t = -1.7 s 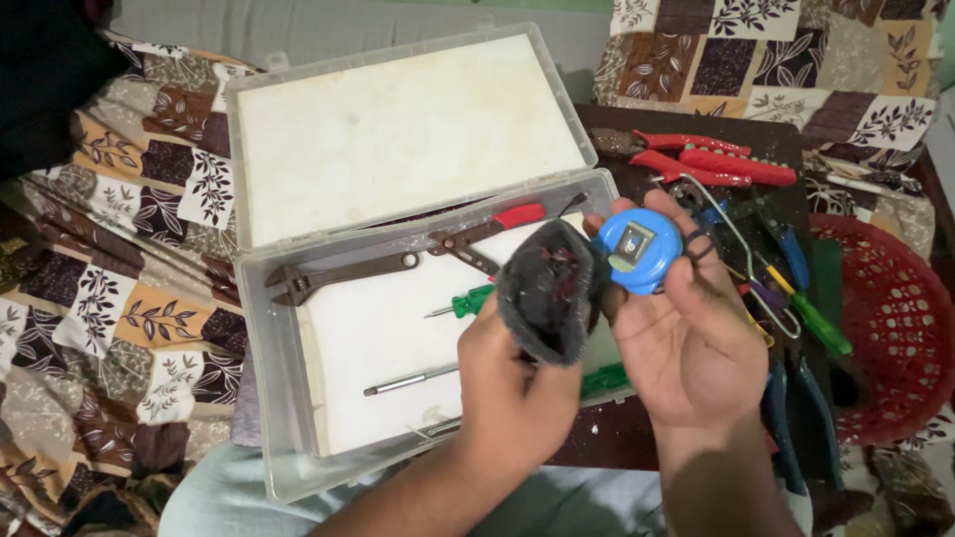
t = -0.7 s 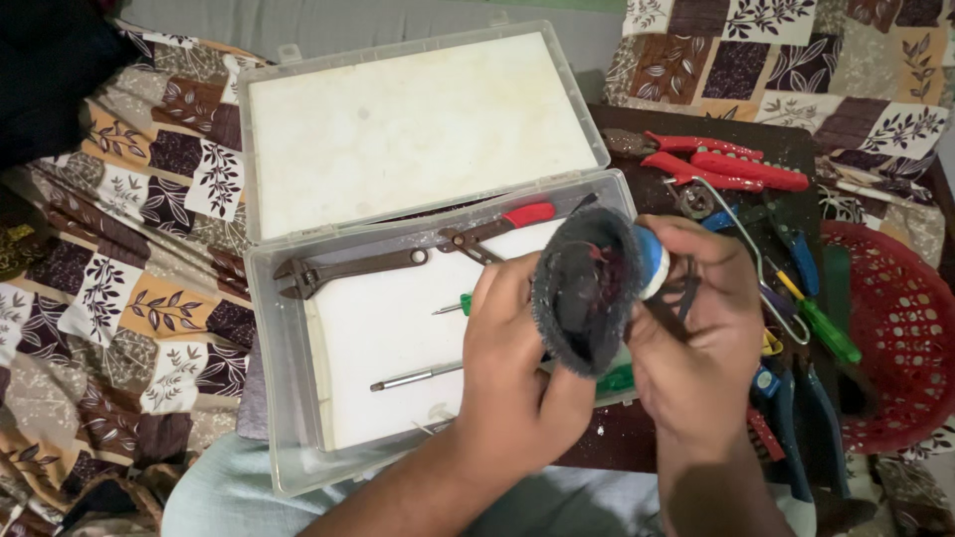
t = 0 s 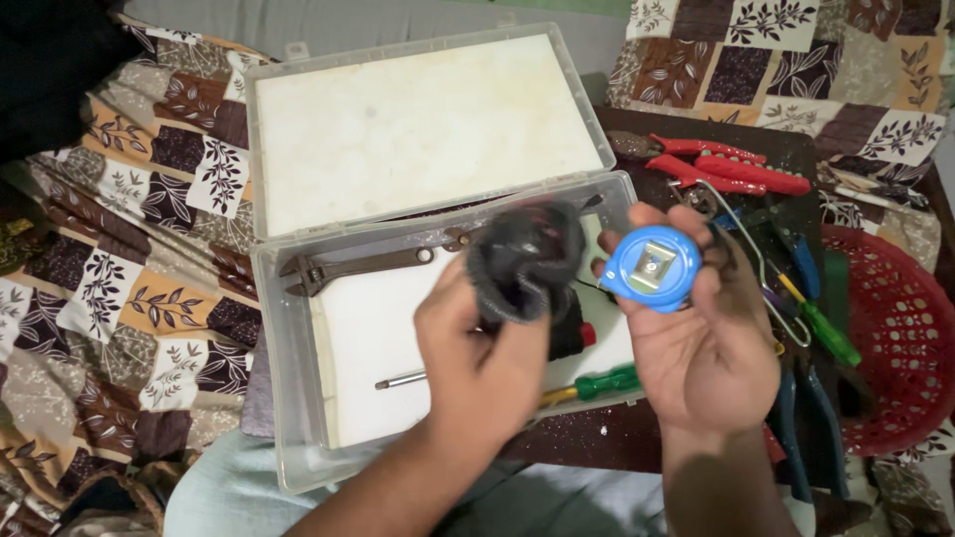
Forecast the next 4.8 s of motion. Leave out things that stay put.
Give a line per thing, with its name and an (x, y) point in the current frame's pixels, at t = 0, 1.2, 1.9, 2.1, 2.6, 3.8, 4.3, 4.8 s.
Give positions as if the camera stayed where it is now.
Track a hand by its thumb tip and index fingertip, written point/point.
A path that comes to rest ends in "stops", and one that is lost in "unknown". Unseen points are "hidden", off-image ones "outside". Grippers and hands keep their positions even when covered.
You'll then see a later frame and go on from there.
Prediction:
dark grey sock-like cloth with red pattern: (527, 264) (534, 264) (534, 257) (551, 266) (536, 264) (599, 286) (567, 273) (555, 267)
blue and white tape measure: (652, 267) (627, 263) (627, 277) (627, 280) (627, 286) (661, 291) (632, 272) (618, 263)
left hand: (538, 288)/(546, 252) (582, 285)/(570, 259) (572, 278)/(579, 263) (578, 282)/(597, 285) (577, 286)/(579, 267) (571, 342)/(600, 307) (580, 320)/(594, 279) (597, 314)/(593, 285)
right hand: (717, 272)/(683, 220) (671, 274)/(656, 219) (611, 297)/(648, 259) (611, 302)/(651, 268) (610, 304)/(648, 282) (630, 324)/(653, 251) (636, 300)/(650, 241) (620, 294)/(632, 215)

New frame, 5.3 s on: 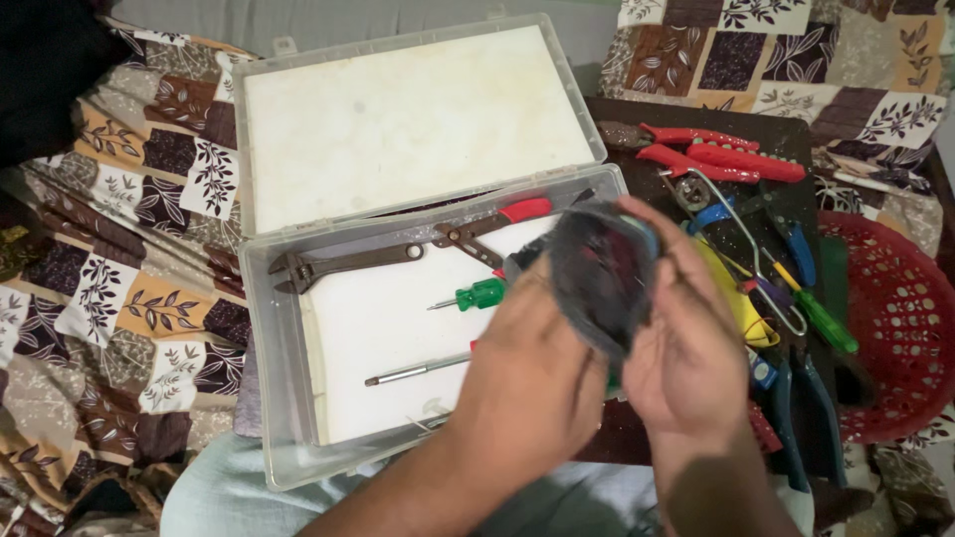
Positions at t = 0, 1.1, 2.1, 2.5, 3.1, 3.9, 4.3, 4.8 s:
dark grey sock-like cloth with red pattern: (600, 276) (604, 275) (497, 218) (499, 225) (523, 238) (449, 210) (413, 197) (263, 179)
blue and white tape measure: (640, 234) hidden (634, 257) (617, 270) (604, 277) (610, 283) (615, 286) (604, 261)
left hand: (601, 342)/(618, 274) (610, 330)/(611, 259) (492, 244)/(518, 215) (524, 247)/(525, 220) (581, 289)/(571, 249) (478, 246)/(466, 198) (441, 232)/(423, 180) (300, 219)/(269, 167)
right hand: (668, 258)/(628, 203) (644, 277)/(614, 227) (697, 243)/(622, 210) (683, 242)/(610, 216) (629, 291)/(582, 232) (638, 291)/(591, 237) (615, 304)/(632, 259) (600, 256)/(635, 222)

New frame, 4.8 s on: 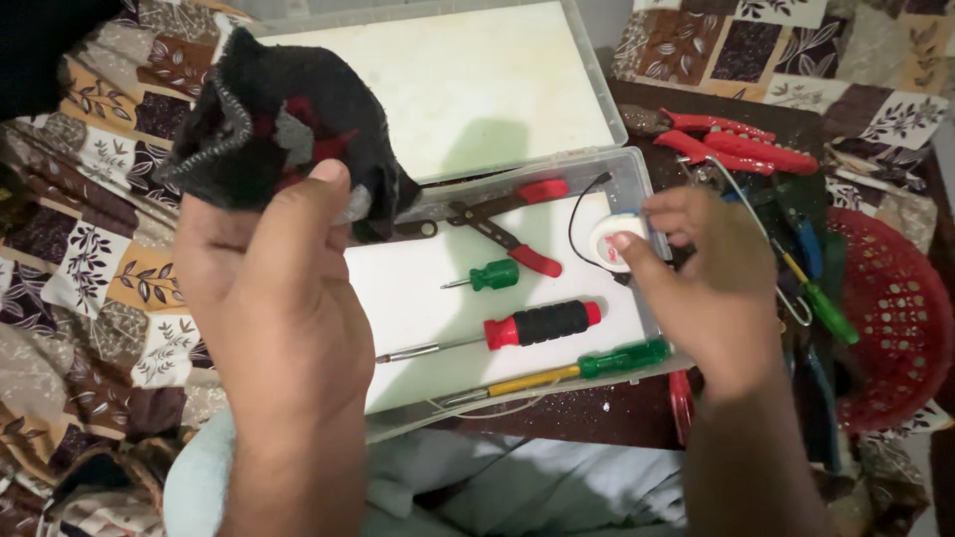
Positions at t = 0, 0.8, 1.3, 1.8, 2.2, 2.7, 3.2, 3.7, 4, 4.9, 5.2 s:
dark grey sock-like cloth with red pattern: (286, 131) (374, 139) (393, 147) (405, 156) (397, 153) (413, 150) (411, 146) (432, 151) (455, 161) (598, 241) (720, 202)
blue and white tape measure: (618, 243) (637, 209) stops
yellow utility knife: (747, 277) (747, 277) (747, 277) (747, 277) (747, 277) (747, 277) (781, 274) (800, 282) (775, 242) (898, 179) (912, 178)
left hand: (326, 178)/(292, 119) (412, 191)/(396, 126) (434, 195)/(394, 141) (441, 202)/(409, 147) (432, 201)/(410, 158) (446, 233)/(418, 171) (448, 212)/(442, 173) (458, 176)/(427, 163) (462, 173)/(448, 155) (596, 246)/(607, 239) (722, 230)/(722, 207)
right hand: (614, 238)/(651, 205) (764, 150)/(777, 133) (570, 354)/(586, 344) (825, 250)/(829, 235) (842, 258)/(866, 239) (773, 301)/(802, 283) (749, 319)/(804, 287) (767, 322)/(832, 302) (732, 276)/(797, 265) (749, 228)/(851, 219) (754, 231)/(843, 226)

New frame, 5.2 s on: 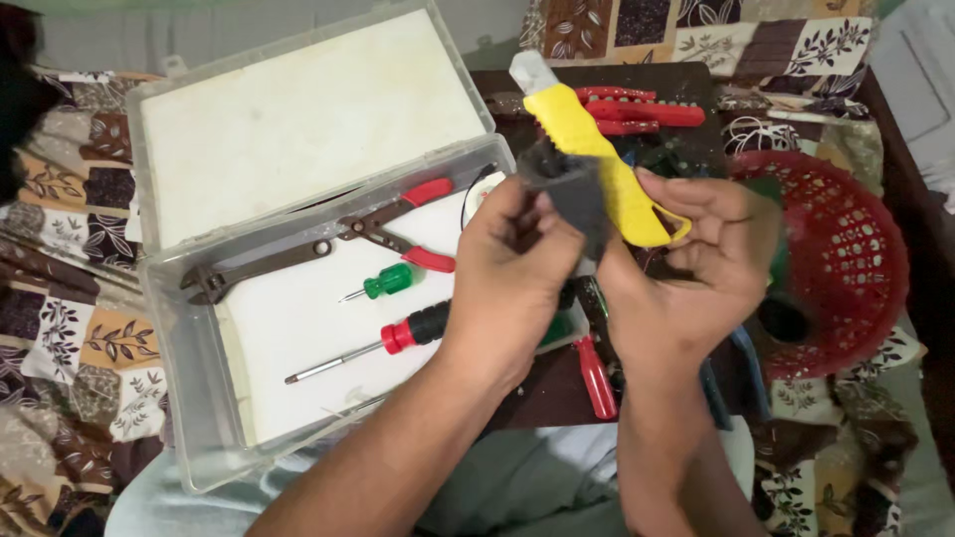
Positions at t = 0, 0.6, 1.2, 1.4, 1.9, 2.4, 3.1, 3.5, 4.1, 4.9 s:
dark grey sock-like cloth with red pattern: (570, 191) (577, 179) (613, 173) (604, 176) (600, 170) (614, 195) (605, 184) (617, 175) (631, 255) (551, 204)
yellow utility knife: (597, 157) (635, 142) (649, 118) (649, 138) (677, 180) (675, 174) (645, 177) (650, 193) (668, 169) (607, 252)
left hand: (578, 218)/(574, 196) (587, 195)/(594, 189) (608, 184)/(596, 197) (605, 180)/(602, 191) (605, 201)/(593, 198) (603, 237)/(596, 210) (617, 201)/(592, 201) (625, 208)/(599, 211) (618, 280)/(598, 264) (542, 214)/(530, 230)
right hand: (603, 215)/(676, 196) (638, 229)/(656, 172) (637, 232)/(674, 174) (664, 223)/(684, 170) (649, 237)/(685, 161) (650, 227)/(661, 169) (664, 216)/(639, 169) (670, 227)/(646, 187) (702, 206)/(671, 163) (612, 266)/(607, 232)

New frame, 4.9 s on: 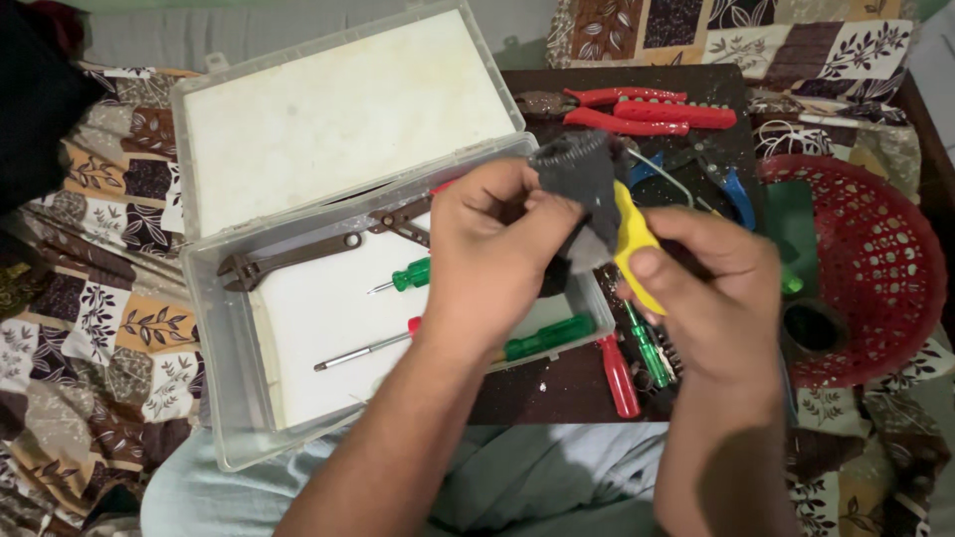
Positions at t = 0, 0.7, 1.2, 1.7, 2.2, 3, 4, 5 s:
dark grey sock-like cloth with red pattern: (579, 194) (575, 234) (562, 234) (563, 221) (561, 215) (571, 227) (563, 230) (532, 226)
yellow utility knife: (634, 242) (637, 256) (636, 252) (641, 256) (636, 263) (642, 273) (621, 266) (632, 224)
left hand: (570, 204)/(558, 220) (571, 214)/(561, 230) (558, 216)/(555, 232) (570, 200)/(549, 218) (567, 224)/(573, 195) (567, 218)/(578, 218) (556, 229)/(545, 216) (508, 224)/(520, 207)
right hand: (640, 258)/(636, 225) (644, 277)/(644, 240) (650, 280)/(657, 248) (619, 273)/(646, 229) (672, 269)/(639, 245) (680, 267)/(636, 246) (610, 274)/(627, 239) (632, 246)/(647, 229)

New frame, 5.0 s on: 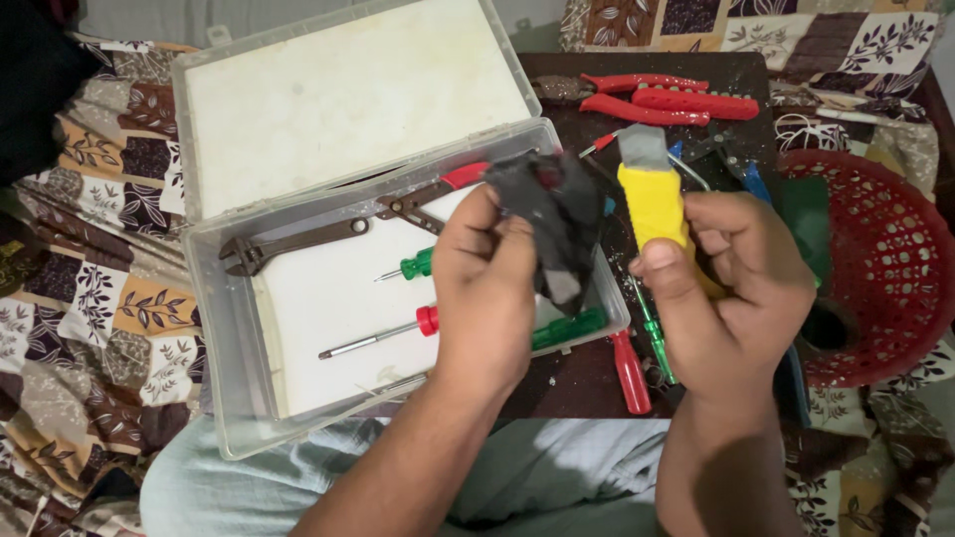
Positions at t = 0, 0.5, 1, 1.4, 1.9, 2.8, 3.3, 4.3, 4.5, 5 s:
dark grey sock-like cloth with red pattern: (552, 216) (539, 213) (561, 192) (557, 210) (562, 206) (566, 199) (560, 170) (600, 196) (617, 260) (598, 183)
yellow utility knife: (658, 216) (656, 212) (647, 205) (618, 222) (631, 257) (630, 225) (619, 226) (637, 241) (677, 210) (621, 251)
left hand: (527, 213)/(540, 196) (510, 192)/(516, 190) (564, 223)/(553, 170) (551, 212)/(567, 208) (559, 232)/(569, 219) (597, 229)/(585, 222) (590, 210)/(579, 211) (627, 235)/(613, 236) (650, 294)/(620, 304) (612, 206)/(598, 212)
right hand: (657, 239)/(674, 222) (653, 246)/(673, 229) (653, 243)/(667, 211) (619, 260)/(636, 218) (605, 262)/(633, 240) (665, 249)/(648, 222) (641, 241)/(633, 207) (674, 243)/(658, 205) (707, 210)/(687, 190) (654, 226)/(649, 201)

